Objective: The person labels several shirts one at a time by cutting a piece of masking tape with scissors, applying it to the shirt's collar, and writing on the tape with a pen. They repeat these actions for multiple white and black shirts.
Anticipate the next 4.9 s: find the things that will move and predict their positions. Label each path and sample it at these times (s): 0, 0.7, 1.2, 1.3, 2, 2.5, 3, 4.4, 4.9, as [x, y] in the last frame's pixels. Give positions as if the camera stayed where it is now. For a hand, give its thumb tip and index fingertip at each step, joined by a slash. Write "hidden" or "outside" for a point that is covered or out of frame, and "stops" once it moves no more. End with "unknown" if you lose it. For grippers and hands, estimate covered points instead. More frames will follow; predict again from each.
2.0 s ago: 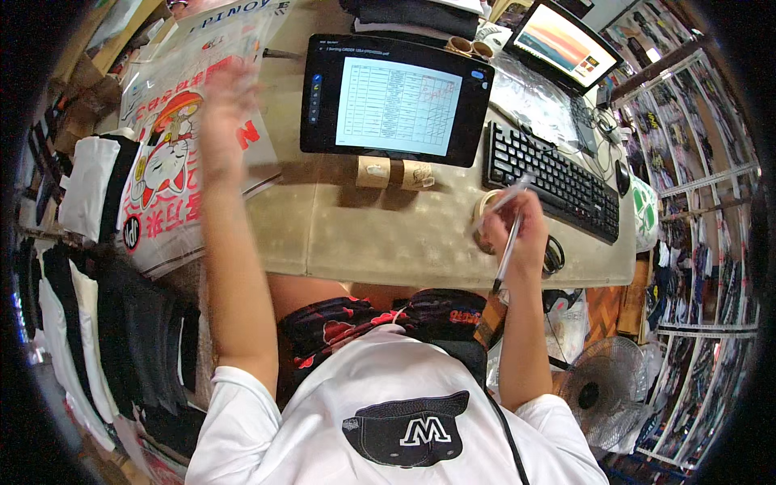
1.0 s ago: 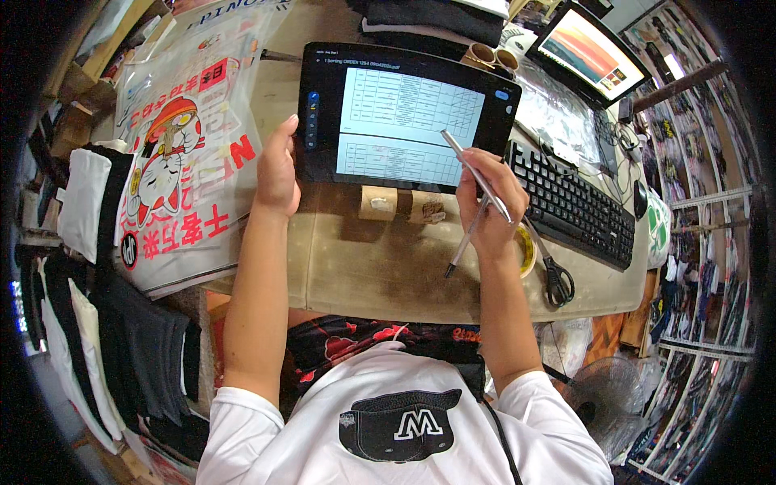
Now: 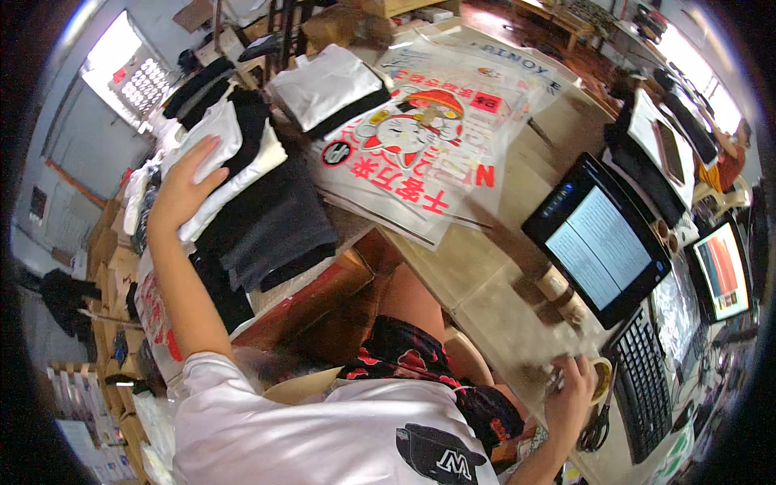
clear ballpoint pen: [596, 389] [595, 441] [607, 441] [609, 443] [585, 436] [569, 431] [526, 411] outside [510, 484]
silver stylus: [613, 320] [569, 333] stops
roll of masking tape: [594, 380] [594, 380] [594, 380] [594, 380] [594, 380] [598, 376] [562, 350] [621, 366] [621, 387]
black-handled scissors: [597, 422] [597, 422] [597, 422] [597, 422] [597, 422] [597, 422] [597, 422] [565, 442] [553, 431]
folded white shirt: [209, 139] [436, 217] [351, 189] [333, 183] [222, 153] stops
folded white T-shirt: [323, 85] [323, 85] [323, 85] [323, 85] [321, 79] [403, 168] [448, 245] stops
left hand: [216, 174]/[208, 139] [376, 174]/[393, 173] [166, 79]/[163, 71] [154, 83]/[150, 74] [349, 98]/[342, 70] [382, 233]/[407, 203] [525, 389]/[535, 344] [590, 348]/[591, 353] [591, 376]/[588, 380]
right hand: [558, 380]/[562, 368] [612, 399]/[612, 392] [630, 395]/[621, 391] [629, 396]/[623, 388] [629, 418]/[624, 402] [587, 416]/[591, 400] [540, 381]/[551, 371] [529, 461]/[536, 456] [511, 445]/[512, 450]

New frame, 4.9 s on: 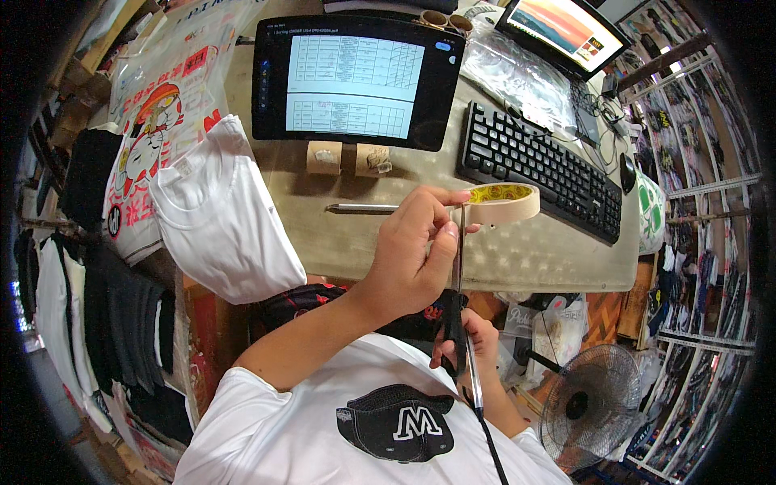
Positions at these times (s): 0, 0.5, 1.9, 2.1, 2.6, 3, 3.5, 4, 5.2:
clear ballpoint pen: [474, 376] [538, 322] [511, 315] [501, 301] [418, 287] [433, 264] [430, 268] [432, 266] [438, 263]
roll of masking tape: [501, 202] [481, 232] stops
black-handled scissors: [456, 303] [532, 265] [526, 248] stops
folded white T-shirt: [226, 216] [226, 216] [237, 218] [240, 220] [381, 276] [389, 275] stops
left hand: [441, 220]/[444, 226] [334, 186]/[333, 180] [192, 163]/[187, 158] [187, 170]/[177, 164] [355, 250]/[341, 238] [353, 240]/[338, 222] [351, 237]/[334, 224] stops
right hand: [433, 342]/[447, 341] [540, 296]/[545, 287] [513, 273]/[519, 262] [495, 265]/[503, 251] [367, 249]/[367, 240] [373, 230]/[387, 251] [375, 233]/[386, 253] [375, 230]/[388, 251] [384, 225]/[388, 249]

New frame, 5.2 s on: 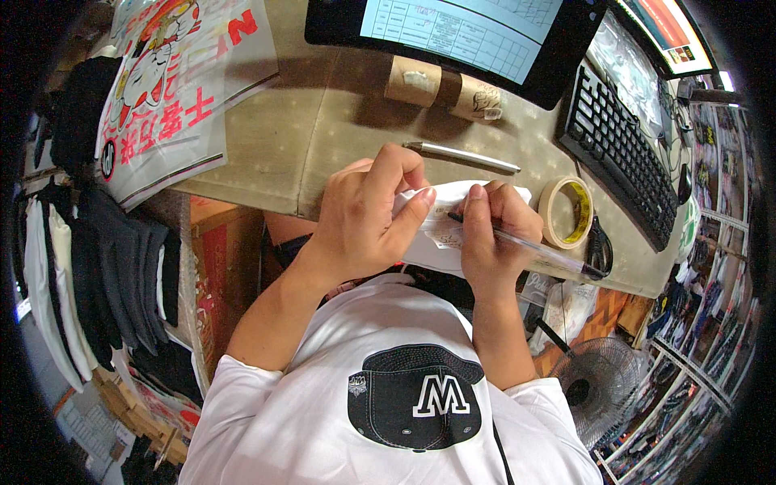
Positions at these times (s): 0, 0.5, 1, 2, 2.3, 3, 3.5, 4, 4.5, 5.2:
clear ballpoint pen: [533, 247] [540, 227] [543, 178] [524, 179] [553, 222] [556, 209] [565, 212] [518, 270] [582, 293] [561, 333]
silver stylus: [464, 156] [464, 156] [469, 142] [475, 124] [558, 145] [545, 109] [560, 118] [521, 149] [482, 180] [482, 180]
roll of masking tape: [565, 212] [565, 212] [565, 212] [565, 212] [565, 212] [565, 212] [565, 212] [565, 212] [567, 215] [536, 230]
folded white T-shirt: [441, 228] [441, 217] [289, 305] [145, 373] [161, 380] stops
folded black T-shirt: [82, 112] [82, 112] [82, 112] [82, 112] [82, 112] [82, 112] [82, 112] [80, 108] [88, 107] [248, 139]
left hand: [430, 193]/[407, 176] [428, 200]/[411, 180] outside [97, 420]/[88, 423] unknown
right hand: [476, 185]/[474, 215] [498, 179]/[502, 211] [529, 124]/[516, 113] [506, 142]/[491, 122] [540, 155]/[554, 132] [549, 113]/[551, 96] [564, 120]/[561, 104] [511, 188]/[512, 171] [584, 234]/[576, 213] [534, 282]/[553, 270]

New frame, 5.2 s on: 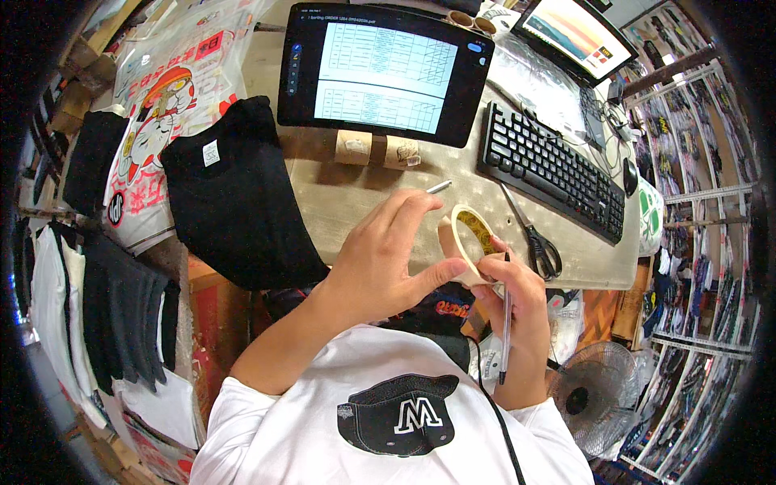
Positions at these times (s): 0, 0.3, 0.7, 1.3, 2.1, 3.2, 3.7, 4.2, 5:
clear ballpoint pen: [506, 321] [519, 338] [545, 288] [520, 385] [497, 381] [548, 301] [547, 289] [462, 266] [477, 260]
roll of masking tape: [468, 245] [474, 261] [463, 256] [498, 202] [502, 224] [502, 232] stops
black-handled scissors: [535, 239] [535, 239] [534, 238] [494, 319] [487, 308] [541, 246] stops
folded black T-shirt: [240, 200] [240, 200] [240, 200] [240, 200] [240, 200] [248, 202] [296, 231] [408, 282] [403, 285]
left hand: [460, 257]/[441, 211] [449, 255]/[445, 249] [448, 284]/[433, 279] [449, 208]/[451, 212] [470, 225]/[471, 228] [218, 134]/[210, 127] [240, 202]/[239, 198] [409, 243]/[407, 227] [391, 233]/[393, 225]
right hand: [472, 285]/[481, 269] [481, 297]/[493, 281] [552, 271]/[557, 262] [491, 369]/[493, 354] [466, 343]/[487, 349] [552, 272]/[559, 261] [540, 234]/[528, 230] [431, 228]/[443, 224] [415, 226]/[432, 242]

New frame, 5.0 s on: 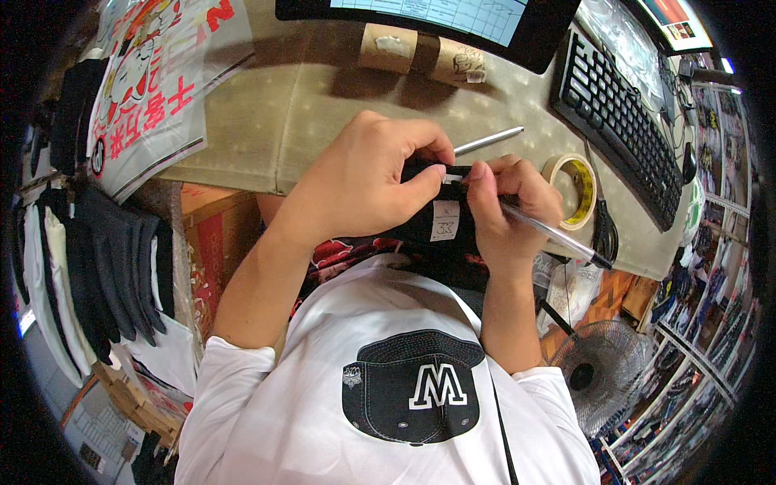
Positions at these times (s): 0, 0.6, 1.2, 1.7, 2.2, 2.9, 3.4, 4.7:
clear ballpoint pen: [543, 228] [545, 226] [545, 223] [547, 221] [548, 206] [525, 168] [534, 164] [535, 156]
silver stylus: [485, 142] [485, 142] [485, 142] [485, 142] [485, 142] [470, 117] [488, 111] [519, 75]
folded black T-shirt: [439, 236] [436, 230] [439, 228] [438, 230] [448, 224] [201, 460] [170, 323] [144, 372]
right hand: [468, 165]/[488, 191] [472, 161]/[489, 189] [480, 159]/[494, 189] [481, 159]/[493, 188] [490, 154]/[498, 188] [501, 125]/[486, 106] [517, 124]/[501, 103] [516, 65]/[521, 50]

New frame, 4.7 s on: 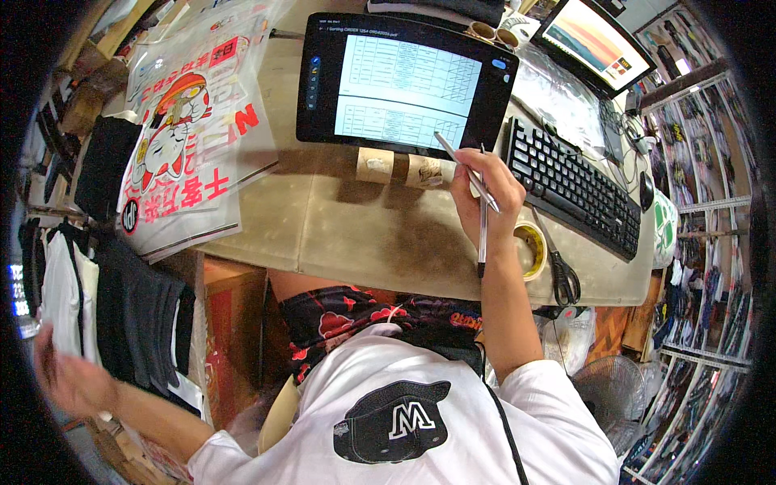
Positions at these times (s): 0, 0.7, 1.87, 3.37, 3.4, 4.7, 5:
clear ballpoint pen: [483, 230] [519, 238] [556, 315] [554, 334] [557, 341] [549, 341] [563, 324]
silver stylus: [467, 172] [514, 176] [453, 223] stops
roll of masking tape: [525, 250] [525, 250] [528, 251] [493, 276] [499, 277] [512, 244] [503, 239]
black-handled scissors: [559, 267] [559, 267] hidden [549, 283] [545, 292] [557, 284] [557, 273]
folded black T-shirt: [105, 166] [107, 160] [276, 219] stops
left hand: [52, 328]/[48, 306] [109, 177]/[94, 165] [286, 306]/[273, 255] [470, 287]/[461, 288] [469, 279]/[461, 280] [474, 250]/[474, 243] [254, 143]/[252, 139]
right hand: [464, 166]/[465, 155] [510, 168]/[509, 163] [546, 263]/[542, 249] [552, 320]/[563, 312] [546, 325]/[558, 318] [548, 309]/[553, 311] [566, 300]/[572, 289]

